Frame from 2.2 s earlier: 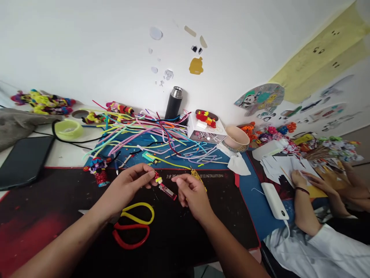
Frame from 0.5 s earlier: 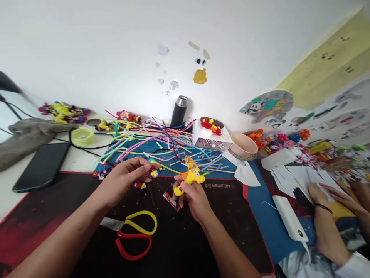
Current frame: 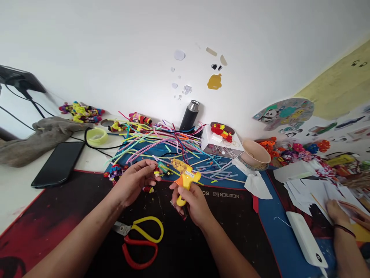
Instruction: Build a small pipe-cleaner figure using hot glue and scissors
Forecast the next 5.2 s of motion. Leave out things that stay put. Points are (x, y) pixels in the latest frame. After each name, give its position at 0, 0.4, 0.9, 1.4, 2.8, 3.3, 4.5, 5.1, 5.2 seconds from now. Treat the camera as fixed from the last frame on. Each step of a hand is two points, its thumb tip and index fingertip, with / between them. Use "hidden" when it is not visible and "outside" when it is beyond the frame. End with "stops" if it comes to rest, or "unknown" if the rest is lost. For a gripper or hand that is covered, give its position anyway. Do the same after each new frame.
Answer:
yellow hot glue gun: (186, 176) (184, 176) (176, 173) (177, 170) (182, 168) (185, 174) (181, 182) stops
small red and yellow pipe-cleaner piece: (157, 171) (154, 169) (158, 181) (163, 178) (157, 176) (150, 164) (155, 168) stops
left hand: (160, 165)/(156, 166) (158, 164)/(156, 163) (162, 175)/(165, 171) (162, 176)/(168, 169) (158, 173)/(162, 165) (156, 168)/(153, 162) (161, 173)/(153, 170) stops
right hand: (177, 185)/(171, 188) (177, 180)/(169, 192) (170, 177)/(161, 191) (170, 174)/(164, 189) (176, 172)/(167, 175) (182, 177)/(171, 185) (174, 186)/(173, 198) (170, 186)/(169, 191) (170, 186)/(168, 189)

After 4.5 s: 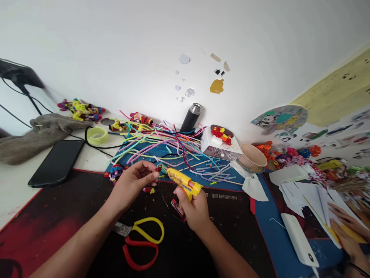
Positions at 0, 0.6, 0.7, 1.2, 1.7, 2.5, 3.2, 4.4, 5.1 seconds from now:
right hand: (176, 188)/(175, 199) (173, 187)/(171, 192) (173, 187)/(170, 190) (175, 185)/(175, 199) (173, 187)/(173, 199) (175, 187)/(177, 202) (175, 187)/(177, 203) (175, 188)/(173, 198) (173, 190)/(170, 197)

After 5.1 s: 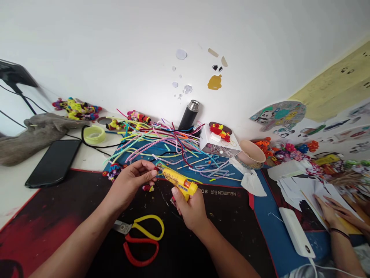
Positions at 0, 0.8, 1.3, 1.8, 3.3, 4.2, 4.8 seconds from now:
yellow hot glue gun: (180, 182) (222, 198) (220, 207) (212, 206) stops
small red and yellow pipe-cleaner piece: (157, 169) (160, 170) (165, 176) (164, 180) (161, 189) (156, 189) (170, 159)
red pipe-cleaner figure with blue headdress: (113, 171) (113, 171) (113, 171) (113, 171) (117, 177) (121, 163) (156, 151)
left hand: (162, 171)/(155, 169) (162, 174)/(160, 168) (167, 179)/(162, 175) (167, 181)/(161, 177) (116, 179)/(104, 193) (128, 179)/(119, 178) (168, 167)/(157, 161)
right hand: (172, 187)/(169, 194) (224, 191)/(210, 191) (216, 202)/(201, 216) (190, 217)/(190, 229) (161, 192)/(162, 194) (156, 193)/(158, 196) (171, 163)/(170, 166)

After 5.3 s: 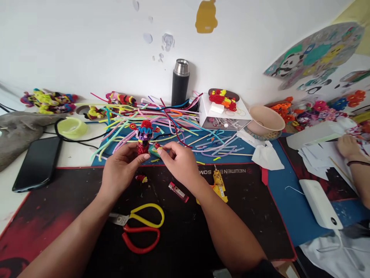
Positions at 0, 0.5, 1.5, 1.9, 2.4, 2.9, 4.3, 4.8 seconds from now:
red pipe-cleaner figure with blue headdress: (145, 137) (151, 141) stops
left hand: (152, 154)/(143, 147) (157, 157)/(149, 149) (157, 157)/(149, 148) (158, 157)/(150, 149) (159, 157)/(151, 150) stops
right hand: (158, 149)/(160, 152) (157, 152)/(159, 153) (157, 152)/(159, 153) (156, 152)/(158, 152) (156, 153)/(156, 149) (156, 152)/(155, 150) (159, 152)/(153, 146) (159, 151)/(153, 147)

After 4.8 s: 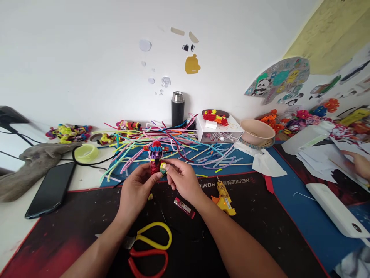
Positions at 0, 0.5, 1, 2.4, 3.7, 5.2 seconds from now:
right hand: (163, 164)/(158, 163) (163, 165)/(158, 165) (161, 164)/(157, 166) (162, 167)/(158, 160) (160, 169)/(156, 165) (155, 174)/(152, 161)

